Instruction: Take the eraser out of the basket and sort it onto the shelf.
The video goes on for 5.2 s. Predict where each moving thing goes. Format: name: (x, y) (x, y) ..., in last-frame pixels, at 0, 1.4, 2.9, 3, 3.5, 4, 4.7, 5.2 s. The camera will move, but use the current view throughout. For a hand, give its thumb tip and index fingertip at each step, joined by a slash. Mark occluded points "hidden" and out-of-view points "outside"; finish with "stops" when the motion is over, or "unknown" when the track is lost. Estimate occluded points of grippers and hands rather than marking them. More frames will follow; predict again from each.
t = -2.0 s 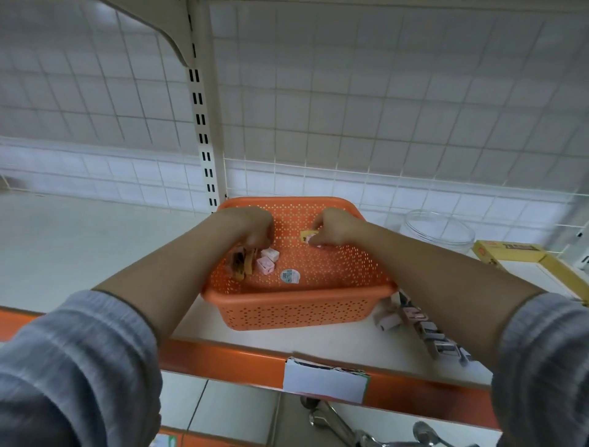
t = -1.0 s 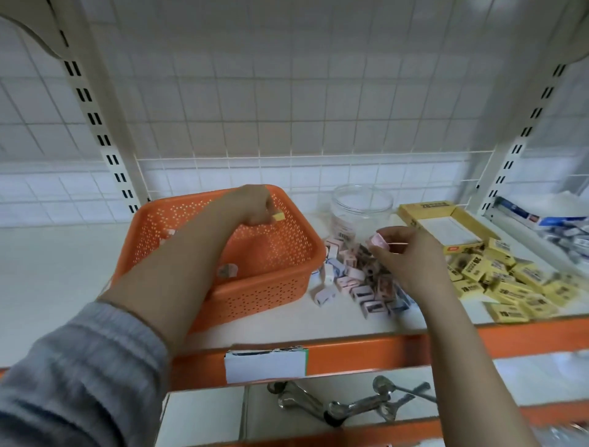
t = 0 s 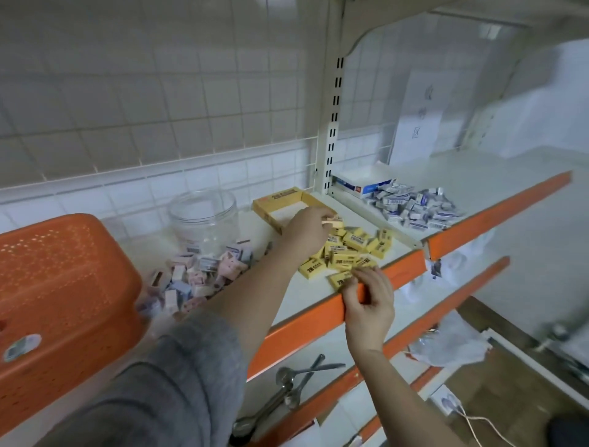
pink eraser: outside outside (163, 260) (192, 264) hidden hidden hidden hidden
white eraser with blue stripe: outside outside outside outside outside outside outside (26, 262)
left hand: (332, 221)/(334, 213) outside (177, 265)/(174, 240) (199, 268)/(196, 239) (172, 264)/(186, 250) outside outside outside
right hand: (350, 277)/(346, 272) outside (222, 245)/(232, 229) (238, 239)/(241, 230) (240, 234)/(229, 228) outside outside outside/(23, 257)

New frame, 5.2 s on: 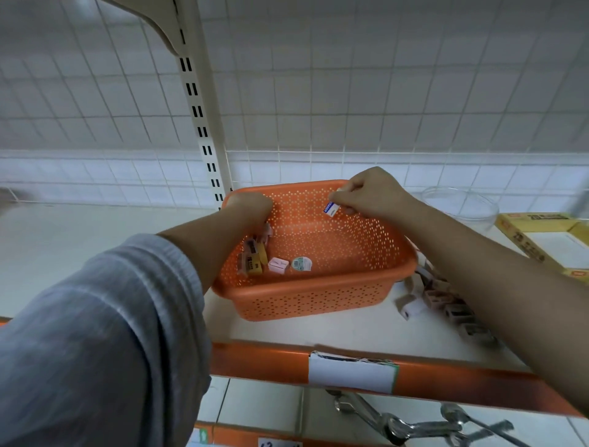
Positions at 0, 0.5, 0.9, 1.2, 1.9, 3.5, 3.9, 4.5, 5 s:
white eraser with blue stripe: (331, 209) (387, 195) (515, 220) outside outside hidden hidden hidden hidden
white eraser with blue stripe: (267, 229) (285, 207) (396, 202) (579, 259) outside hidden hidden hidden hidden
pink eraser: (278, 265) (278, 265) (278, 265) (278, 265) (278, 265) (278, 265) (278, 265) (303, 247) (359, 214)
yellow eraser: (262, 254) (262, 254) (262, 254) (262, 254) (262, 254) (262, 254) (262, 254) (262, 254) (272, 246)
left hand: (258, 225)/(258, 220) (275, 202)/(283, 200) (385, 199)/(394, 187) (568, 247)/(578, 237) outside (447, 226)/(442, 217) (264, 222)/(270, 216) (261, 224)/(272, 220) (261, 237)/(277, 241)
right hand: (328, 192)/(334, 205) (393, 177)/(392, 192) (530, 214)/(519, 227) outside outside outside/(584, 219) (325, 231)/(318, 217) (299, 246)/(310, 240) (351, 214)/(356, 219)

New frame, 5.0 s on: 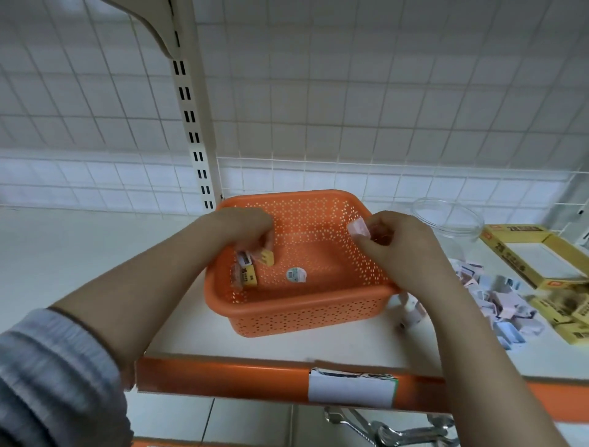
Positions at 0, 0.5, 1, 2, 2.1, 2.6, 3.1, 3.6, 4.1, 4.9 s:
pink eraser: (359, 228) (481, 265) hidden hidden hidden hidden hidden hidden hidden hidden
yellow eraser: (267, 257) (358, 224) (520, 258) hidden hidden hidden hidden hidden hidden hidden
pink eraser: hidden hidden (259, 242) (259, 242) (259, 242) (259, 242) (265, 244) (328, 214) (441, 235) hidden
pink eraser: hidden hidden (258, 253) (258, 253) (258, 253) (258, 253) (258, 253) (259, 257) (321, 222) (468, 256)
left hand: (256, 247)/(271, 252) (352, 218)/(362, 215) (524, 251)/(529, 237) (543, 246)/(545, 246) (473, 234)/(475, 234) (262, 230)/(267, 225) (243, 231)/(251, 230) (261, 262)/(264, 251) (325, 224)/(327, 216) (444, 257)/(453, 249)
right hand: (350, 227)/(355, 232) (473, 260)/(476, 258) outside outside outside (290, 237)/(286, 226) (262, 261)/(264, 239) (322, 222)/(333, 218) (427, 239)/(445, 228) (506, 220)/(498, 211)

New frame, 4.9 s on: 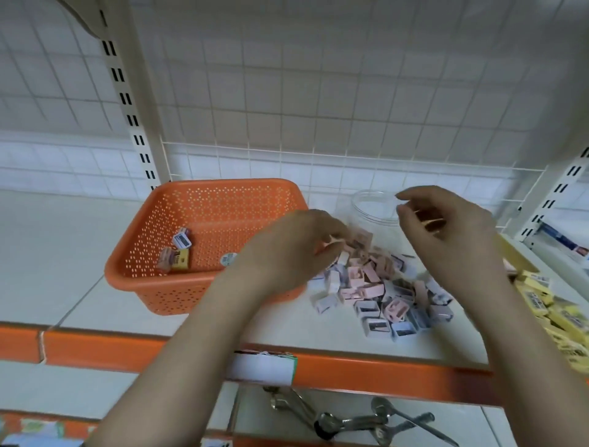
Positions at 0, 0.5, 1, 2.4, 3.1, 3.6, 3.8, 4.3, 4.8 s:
yellow eraser: (180, 260) (180, 260) (205, 263) (430, 260) (525, 335) stops
white eraser with blue stripe: (166, 259) (166, 259) (166, 259) (311, 237) (516, 264) outside outside hidden hidden
left hand: (341, 239)/(355, 233) (155, 238)/(169, 241) (151, 219)/(167, 219) (316, 233)/(329, 237) (514, 262)/(524, 249) outside outside (579, 262)/(571, 267) (327, 207)/(332, 209)
right hand: (400, 206)/(393, 196) (172, 263)/(179, 250) (202, 263)/(211, 261) (420, 265)/(423, 242) (529, 341)/(526, 317) outside outside outside (420, 209)/(410, 200)

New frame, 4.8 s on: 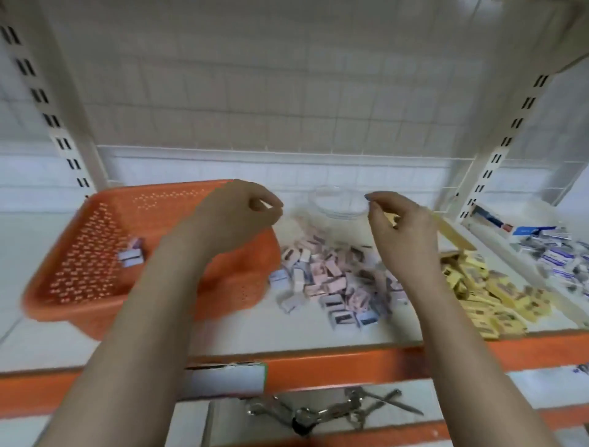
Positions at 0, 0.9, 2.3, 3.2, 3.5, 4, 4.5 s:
white eraser with blue stripe: (135, 244) (167, 239) (405, 254) (586, 321) outside outside outside
light blue eraser: (131, 257) (131, 257) (287, 235) (461, 284) (534, 278) (502, 266) (522, 252)
left hand: (285, 206)/(289, 208) (105, 227)/(119, 225) (298, 238)/(308, 215) (466, 290)/(471, 270) (553, 289)/(545, 262) (506, 270)/(523, 261) (519, 256)/(536, 245)
right hand: (374, 202)/(363, 193) (172, 235)/(169, 229) (401, 261)/(401, 257) (575, 326)/(575, 331) outside outside outside

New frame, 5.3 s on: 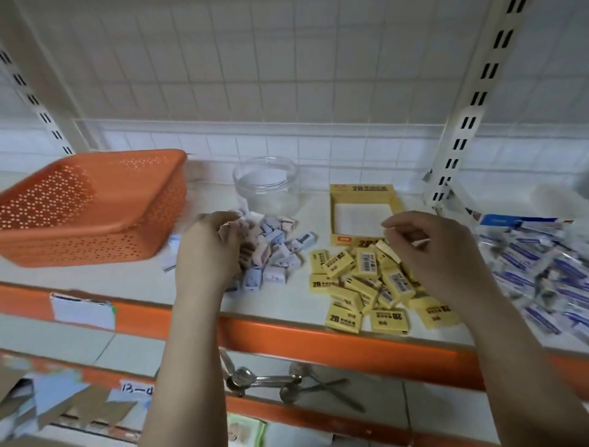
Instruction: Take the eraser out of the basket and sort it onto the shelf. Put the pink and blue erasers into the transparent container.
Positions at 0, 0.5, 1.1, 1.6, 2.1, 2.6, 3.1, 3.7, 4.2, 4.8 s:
orange plastic basket: (92, 208) (78, 203) (69, 197) stops
pale blue eraser: hidden hidden hidden hidden hidden hidden (247, 231) (238, 201) hidden hidden
pale pastel eraser: hidden hidden hidden hidden hidden hidden hidden (192, 246) (182, 221) (194, 196)
left hand: (232, 223)/(235, 214) (146, 221)/(146, 200) (149, 223)/(170, 218) (211, 224)/(218, 214) (234, 235)/(245, 227) (210, 210)/(220, 215) (201, 227)/(208, 223) (209, 258)/(220, 233) (204, 231)/(211, 204) (200, 190)/(211, 184)
right hand: (385, 229)/(377, 226) (266, 231)/(262, 229) (226, 237)/(236, 216) (250, 226)/(247, 219) (245, 228)/(274, 214) (217, 233)/(227, 231) (226, 234)/(236, 218) (232, 201)/(237, 200) (234, 155)/(238, 158) (253, 245)/(257, 236)

